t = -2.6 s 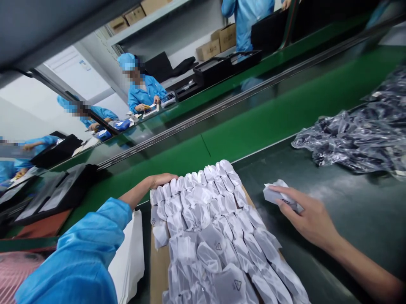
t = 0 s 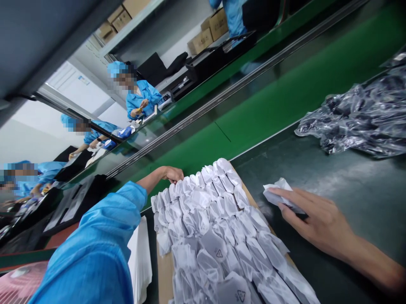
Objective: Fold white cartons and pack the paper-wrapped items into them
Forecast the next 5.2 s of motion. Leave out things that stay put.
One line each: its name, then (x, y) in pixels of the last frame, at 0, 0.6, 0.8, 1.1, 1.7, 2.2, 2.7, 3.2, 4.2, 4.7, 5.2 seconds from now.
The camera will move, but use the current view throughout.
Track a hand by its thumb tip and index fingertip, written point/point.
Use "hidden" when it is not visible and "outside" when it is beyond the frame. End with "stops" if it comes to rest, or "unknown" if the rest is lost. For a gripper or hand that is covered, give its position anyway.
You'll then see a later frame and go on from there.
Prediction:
white paper-wrapped item: (279, 193) (278, 192) (277, 193) (277, 194) (275, 192) (236, 203) (205, 230) (208, 234) (216, 241) stops
white paper-wrapped item: hidden hidden hidden hidden (148, 174) (187, 235) (177, 265) stops
long white carton: hidden hidden hidden hidden hidden hidden (129, 261) (116, 261) outside outside outside
left hand: (186, 184)/(186, 184) (184, 184)/(184, 185) (185, 183)/(186, 183) (180, 178)/(181, 179) (143, 168)/(140, 170) (175, 231)/(174, 230) (119, 279)/(118, 279) (108, 276)/(110, 276) outside outside outside
right hand: (282, 202)/(269, 192) (281, 201)/(270, 191) (280, 200)/(269, 189) (279, 202)/(268, 191) (278, 199)/(266, 188) (242, 217)/(229, 197) (200, 258)/(189, 232) outside outside outside outside

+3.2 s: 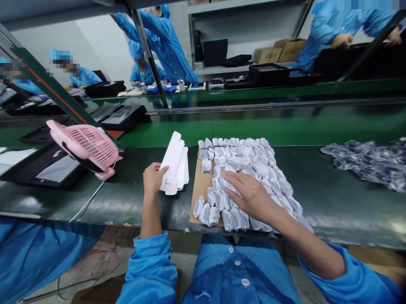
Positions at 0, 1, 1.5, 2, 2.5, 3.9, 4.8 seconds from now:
long white carton: (171, 160) (276, 259) (265, 234) (231, 210) (239, 221) (237, 254) (220, 225)
left hand: (166, 165)/(163, 168) (247, 251)/(246, 243) (231, 230)/(229, 211) (239, 210)/(214, 189) (254, 225)/(230, 193) (246, 257)/(241, 230) (236, 235)/(242, 211)
right hand: (228, 189)/(221, 177) (267, 272)/(259, 237) (267, 242)/(264, 219) (244, 229)/(256, 209) (263, 246)/(258, 205) (251, 256)/(239, 249) (255, 239)/(241, 217)

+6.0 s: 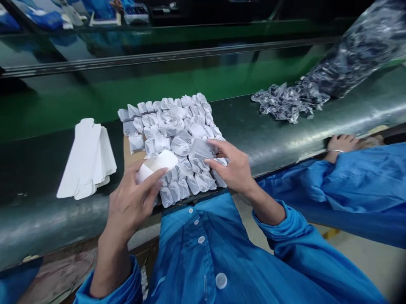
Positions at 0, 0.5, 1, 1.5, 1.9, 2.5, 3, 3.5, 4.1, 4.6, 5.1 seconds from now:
long white carton: (151, 171) (138, 203) (137, 200) (249, 117) (244, 137) (244, 137) (244, 137) (244, 137) (244, 137) (244, 137) hidden
grey paper-wrapped item with recycling mark: (203, 150) (174, 182) hidden hidden hidden hidden hidden hidden hidden hidden hidden
long white carton: hidden hidden hidden hidden (77, 154) (160, 180) (187, 197) (134, 204) (155, 222) (158, 220) (158, 219)
left hand: (156, 182)/(161, 169) (155, 196)/(178, 192) (167, 195)/(181, 193) (69, 155)/(22, 143) (70, 159)/(66, 162) (123, 184)/(111, 164) (149, 207)/(154, 199) (155, 221)/(94, 193) (166, 213)/(155, 203) (177, 205)/(130, 188) (172, 209)/(144, 185)
right hand: (203, 161)/(202, 143) (188, 179)/(174, 182) (168, 190)/(156, 162) (258, 88)/(251, 79) (232, 112)/(232, 106) (166, 178)/(168, 178) (185, 208)/(174, 188) (167, 210)/(159, 187) (161, 172)/(159, 178) (153, 201)/(149, 200) (160, 214)/(150, 208)

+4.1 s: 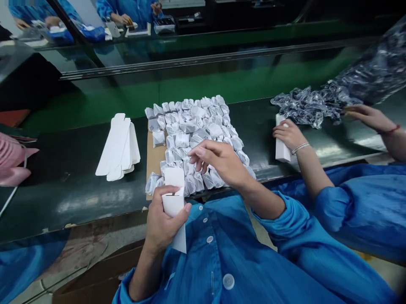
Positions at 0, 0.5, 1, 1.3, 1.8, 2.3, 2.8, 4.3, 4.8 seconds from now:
long white carton: (175, 207) (181, 204) (180, 204) (183, 207) (168, 182) (173, 163) (172, 165) (175, 155) (273, 133)
left hand: (185, 201)/(176, 190) (195, 195)/(159, 172) (190, 199)/(170, 172) (190, 193)/(174, 167) (155, 163)/(139, 160) (167, 155)/(147, 136) (185, 171)/(189, 153) (203, 157)/(216, 151) (115, 152)/(108, 153)
right hand: (188, 160)/(184, 167) (178, 186)/(174, 184) (183, 198)/(174, 192) (179, 187)/(172, 186) (190, 151)/(190, 136) (215, 151)/(211, 150) (214, 156)/(211, 146) (204, 139)/(204, 119) (266, 101)/(268, 106)

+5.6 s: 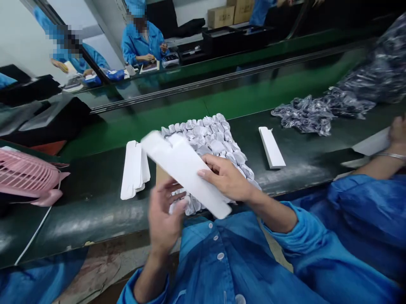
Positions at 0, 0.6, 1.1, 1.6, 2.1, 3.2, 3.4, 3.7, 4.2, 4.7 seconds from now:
long white carton: (186, 173) (205, 205) (202, 178) (183, 205) (189, 214) (167, 207) (178, 191) (173, 181) (180, 179) (178, 180)
grey paper-wrapped item with recycling mark: hidden hidden hidden hidden hidden hidden (191, 148) (189, 142) (198, 142) (221, 167)
left hand: (180, 193)/(171, 178) (176, 208)/(178, 198) (153, 216)/(144, 193) (194, 200)/(177, 183) (196, 208)/(188, 199) (172, 198)/(152, 188) (176, 196)/(156, 174) (173, 189)/(171, 172) (189, 187)/(188, 166) (192, 182)/(206, 179)
right hand: (193, 175)/(190, 173) (207, 219)/(199, 187) (213, 187)/(210, 171) (194, 211)/(185, 190) (191, 175)/(194, 184) (185, 228)/(179, 187) (188, 208)/(179, 187) (192, 149)/(180, 145) (201, 149)/(198, 142) (230, 163)/(215, 163)

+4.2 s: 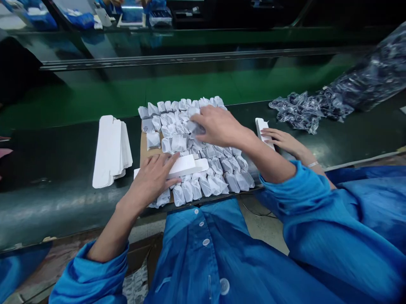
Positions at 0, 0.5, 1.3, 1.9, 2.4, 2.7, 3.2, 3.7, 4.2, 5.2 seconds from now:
long white carton: (170, 168) (174, 167) (184, 158) (185, 182) (173, 194) (173, 198) (172, 203) (206, 152) (269, 149) (287, 155)
grey paper-wrapped item with recycling mark: (196, 127) (218, 158) (216, 146) (208, 172) (207, 172) (212, 175) hidden hidden hidden hidden
long white carton: hidden hidden hidden hidden hidden hidden hidden hidden (105, 150) (157, 177)
left hand: (180, 177)/(180, 154) (184, 171)/(200, 169) (163, 169)/(179, 170) (165, 192)/(191, 187) (176, 190)/(204, 184) (182, 196)/(201, 190) (180, 193)/(207, 188) (187, 163)/(193, 138) (107, 152)/(98, 154) (134, 175)/(121, 160)
right hand: (198, 136)/(194, 127) (228, 154)/(211, 153) (223, 154)/(217, 143) (216, 178)/(204, 170) (207, 178)/(196, 166) (209, 181)/(200, 165) (203, 189)/(195, 157) (234, 138)/(235, 106) (262, 125)/(262, 119) (186, 163)/(170, 163)

